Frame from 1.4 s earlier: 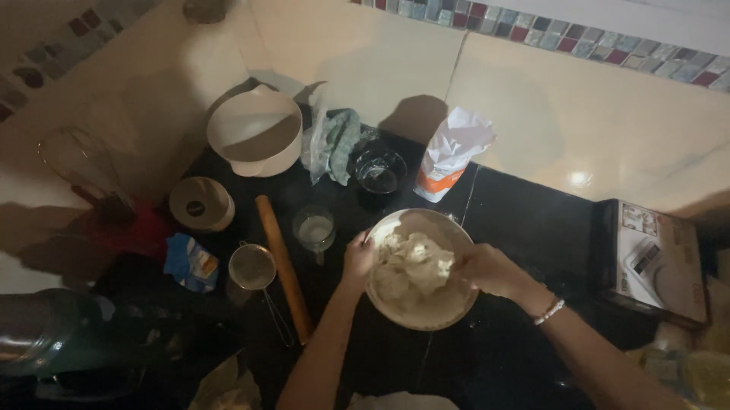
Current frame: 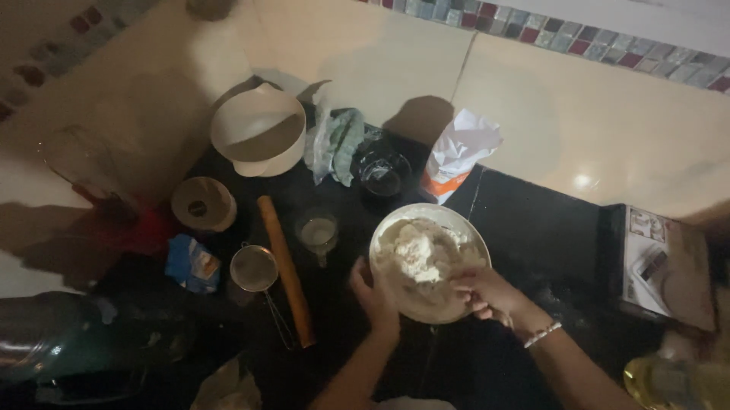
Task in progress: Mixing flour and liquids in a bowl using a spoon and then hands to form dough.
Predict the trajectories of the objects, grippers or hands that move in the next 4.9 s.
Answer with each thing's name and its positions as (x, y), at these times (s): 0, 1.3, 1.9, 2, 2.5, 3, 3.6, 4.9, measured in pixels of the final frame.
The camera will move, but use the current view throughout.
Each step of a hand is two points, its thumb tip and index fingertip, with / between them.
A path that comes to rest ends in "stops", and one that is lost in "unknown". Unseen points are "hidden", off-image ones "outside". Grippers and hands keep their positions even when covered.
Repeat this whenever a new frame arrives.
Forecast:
mixing bowl with dough: (430, 263) (432, 266) (432, 264) (434, 265) (435, 265) (432, 265) (419, 275) (422, 274)
spoon: (445, 280) (443, 255) (457, 230) (451, 230) (448, 284) (459, 244) (443, 276) (428, 283)
left hand: (380, 266)/(362, 259) (378, 247)/(375, 230) (378, 247)/(377, 232) (377, 249)/(377, 232) (379, 248)/(377, 233) (324, 252)/(307, 256) (376, 251)/(364, 236) (365, 263)/(363, 249)
right hand: (455, 284)/(450, 287) (451, 265)/(449, 258) (474, 239)/(479, 245) (467, 238)/(470, 242) (466, 301)/(453, 295) (469, 264)/(477, 259) (451, 303)/(457, 293) (438, 305)/(430, 295)

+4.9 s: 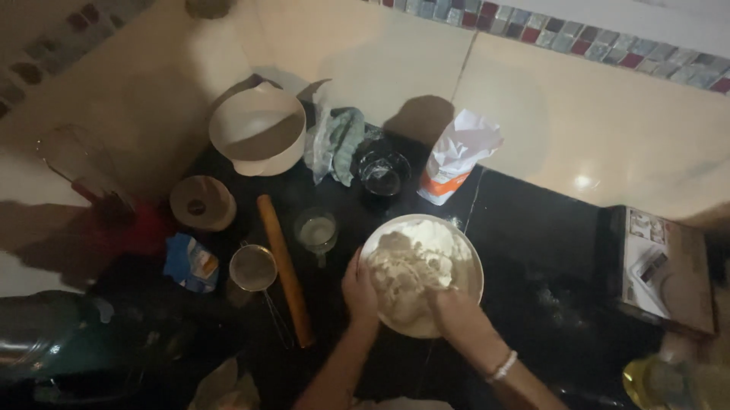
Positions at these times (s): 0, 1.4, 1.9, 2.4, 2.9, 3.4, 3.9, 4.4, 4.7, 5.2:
spoon: (427, 285) (442, 279) (440, 277) (467, 291) (464, 298) (462, 293) (415, 262) (425, 233) (456, 240) (457, 245)
clear glass mug: (316, 230) (316, 230) (316, 231) (349, 214) (418, 220) (419, 212) (328, 216) (319, 235) stops
left hand: (364, 264)/(362, 250) (370, 290)/(357, 279) (319, 254)/(330, 252) (348, 240)/(355, 244) (418, 246)/(412, 239) (415, 234)/(412, 235) (327, 237)/(329, 239) (321, 251)/(318, 260) (322, 272)/(314, 280) (376, 247)/(372, 240)
right hand: (437, 306)/(429, 296) (458, 296)/(454, 286) (445, 306)/(446, 291) (472, 307)/(471, 293) (470, 312)/(470, 303) (465, 298)/(482, 304) (442, 254)/(443, 263) (447, 218)/(448, 228) (474, 251)/(477, 252) (406, 242)/(417, 251)

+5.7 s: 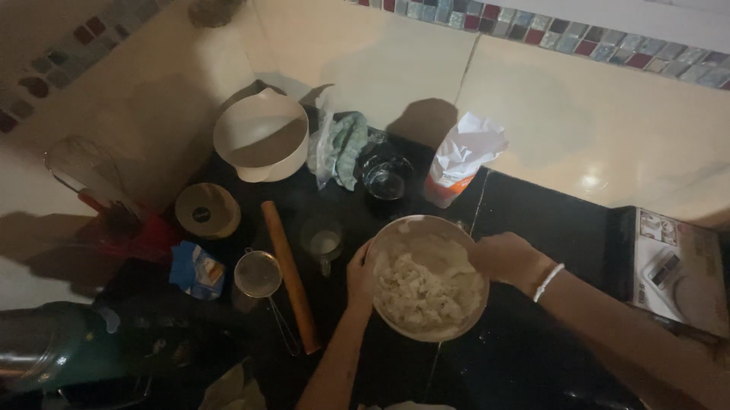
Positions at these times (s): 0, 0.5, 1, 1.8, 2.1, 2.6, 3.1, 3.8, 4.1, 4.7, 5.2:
spoon: (465, 251) hidden hidden (439, 274) (447, 267) (431, 269) (433, 262) (456, 262) (454, 290) (441, 287) (460, 281)
left hand: (377, 246)/(375, 240) (377, 246)/(377, 242) (379, 249)/(375, 242) (387, 296)/(374, 286) (370, 282)/(360, 270) (379, 256)/(381, 241) (375, 256)/(375, 244) (376, 271)/(374, 259) (374, 272)/(367, 263) (378, 257)/(377, 245) (329, 267)/(326, 265)
right hand: (482, 258)/(487, 263) (433, 245)/(417, 233) (416, 248)/(433, 251) (449, 293)/(442, 281) (463, 278)/(464, 276) (437, 278)/(445, 276) (442, 268)/(445, 266) (468, 280)/(459, 258) (464, 297)/(464, 298) (446, 299)/(453, 297) (465, 294)/(467, 285)

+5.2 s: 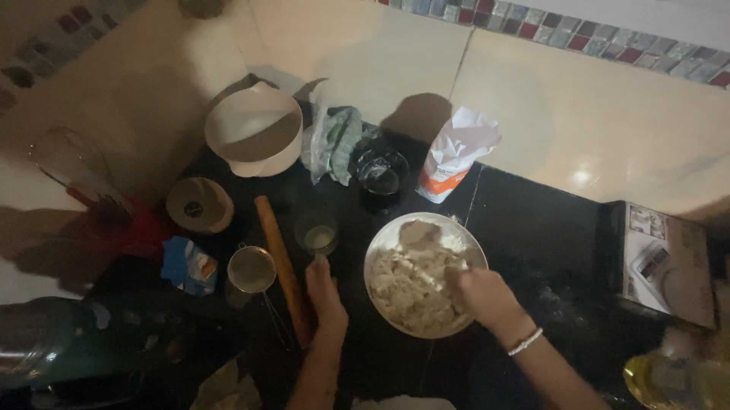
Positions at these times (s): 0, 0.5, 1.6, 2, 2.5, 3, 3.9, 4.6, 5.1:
spoon: (452, 274) (454, 292) (453, 284) (461, 291) (426, 252) (441, 233) (459, 273) (417, 259) (477, 277)
clear glass mug: (317, 235) (345, 221) (402, 200) (385, 202) (322, 220) stops
left hand: (322, 262)/(319, 260) (342, 251)/(343, 246) (404, 235)/(393, 239) (389, 232)/(385, 231) (319, 240)/(327, 252) (371, 254)/(359, 248) (374, 250)/(373, 241) (376, 252)/(374, 240) (367, 250)/(362, 242)
right hand: (456, 288)/(459, 278) (463, 305)/(460, 296) (458, 304)/(455, 294) (472, 308)/(473, 301) (437, 263)/(442, 266) (466, 239)/(471, 246) (470, 278)/(483, 284) (434, 261)/(438, 268) (493, 285)/(501, 295)

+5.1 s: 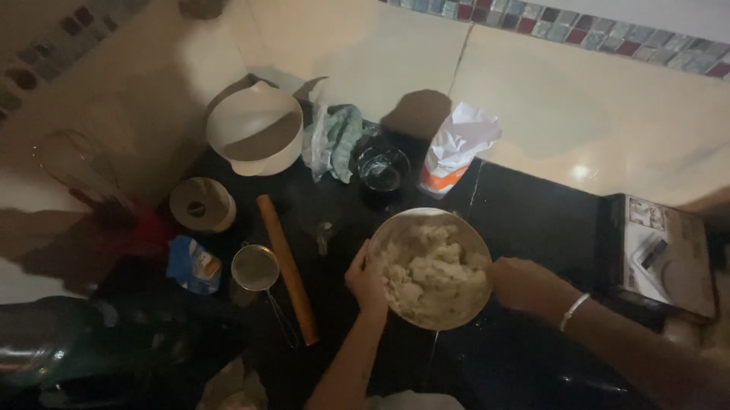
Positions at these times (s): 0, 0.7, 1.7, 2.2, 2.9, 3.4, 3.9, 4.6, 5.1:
mixing bowl with dough: (430, 269) (434, 270) (443, 275) (459, 286) (457, 282) stops
spoon: (482, 274) (454, 299) (475, 283) (440, 238) (459, 235) (485, 254) (480, 317) (475, 314) (477, 320)
clear glass mug: (322, 222) (322, 222) (322, 222) (322, 222) (322, 222) (322, 222) (322, 222) (322, 222) (332, 204)
left hand: (372, 249)/(367, 241) (367, 257)/(377, 247) (387, 261)/(382, 245) (400, 269)/(394, 253) (398, 269)/(393, 253) (390, 263)/(386, 255) (395, 265)/(390, 253) (363, 250)/(356, 248) (330, 222)/(336, 224)
right hand: (499, 283)/(506, 293) (459, 293)/(469, 303) (479, 293)/(484, 292) (452, 230)/(453, 236) (464, 232)/(480, 237) (498, 258)/(502, 258) (476, 321)/(483, 325) (476, 318)/(475, 326) (482, 322)/(488, 318)

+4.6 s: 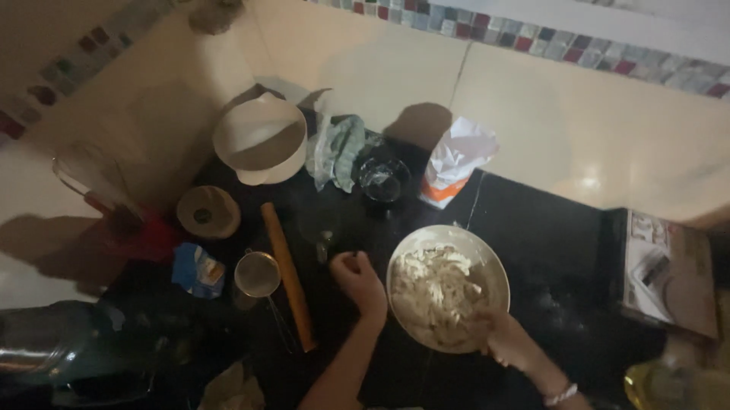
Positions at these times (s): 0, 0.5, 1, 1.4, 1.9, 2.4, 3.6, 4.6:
spoon: (471, 322) (474, 329) (474, 330) (474, 325) (485, 323) hidden (485, 314) (517, 311)
clear glass mug: (323, 228) (332, 212) (375, 159) (370, 156) (380, 173) (337, 269) (249, 333) (249, 333)
small clear glass bowl: (383, 179) (383, 179) (383, 179) (383, 179) (384, 193) (344, 283) (248, 343) (248, 343)
left hand: (361, 257)/(354, 256) (330, 230)/(336, 232) (376, 173)/(374, 185) (382, 176)/(373, 180) (366, 205)/(367, 205) (320, 304)/(320, 307) (345, 326)/(338, 318) (395, 286)/(390, 271)
right hand: (472, 326)/(471, 335) (478, 331)/(485, 327) (477, 329)/(483, 322) (477, 328)/(483, 326) (480, 330)/(484, 319) (420, 315)/(412, 303) (487, 328)/(494, 308) (523, 316)/(527, 310)

